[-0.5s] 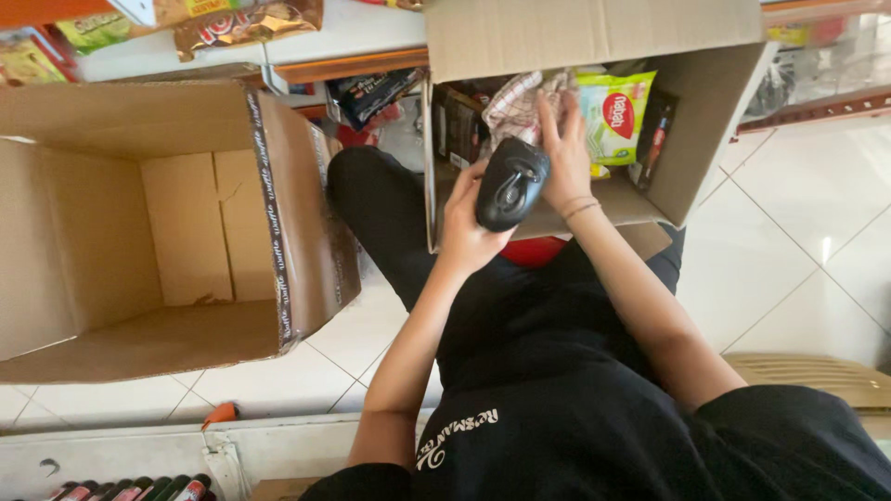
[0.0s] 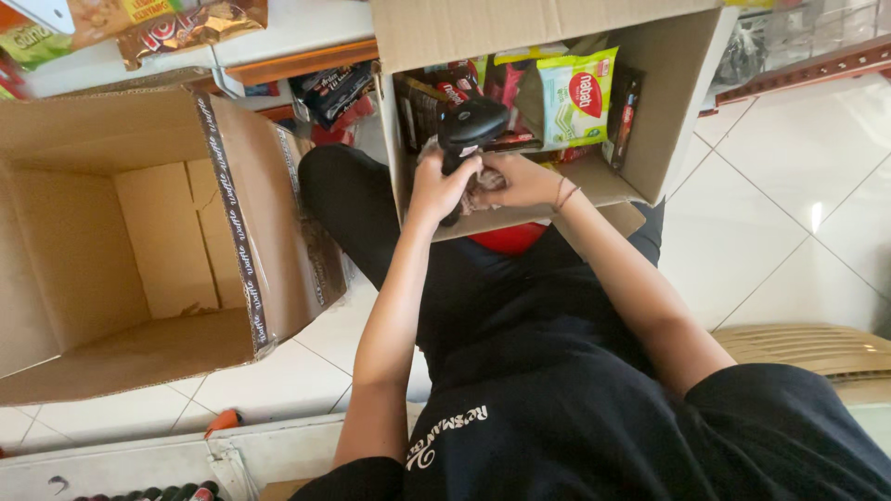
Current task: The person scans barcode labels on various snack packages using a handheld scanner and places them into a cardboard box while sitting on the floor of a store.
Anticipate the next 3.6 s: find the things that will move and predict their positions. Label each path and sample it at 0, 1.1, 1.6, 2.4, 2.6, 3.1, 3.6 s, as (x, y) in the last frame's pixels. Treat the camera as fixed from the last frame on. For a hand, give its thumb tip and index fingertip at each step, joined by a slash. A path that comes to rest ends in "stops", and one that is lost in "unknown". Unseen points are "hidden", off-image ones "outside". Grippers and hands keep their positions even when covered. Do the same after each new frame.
black handheld barcode scanner: (469, 132) (444, 130) (444, 144) (434, 134) (439, 135) stops
green Nabati wafer packet: (575, 99) (569, 131) (514, 143) (481, 118) (473, 115) stops
olive green cloth: (530, 97) (530, 97) (530, 97) (574, 112) (565, 147) (556, 169) (609, 109)
left hand: (477, 162)/(469, 147) (461, 169)/(454, 156) (455, 191)/(461, 149) (458, 176)/(452, 161) (458, 173)/(445, 150) stops
right hand: (483, 194)/(472, 163) (572, 137)/(589, 126) (532, 130)/(536, 131) (570, 135)/(584, 90) (566, 168)/(557, 132) (568, 190)/(535, 169) (611, 130)/(600, 98)

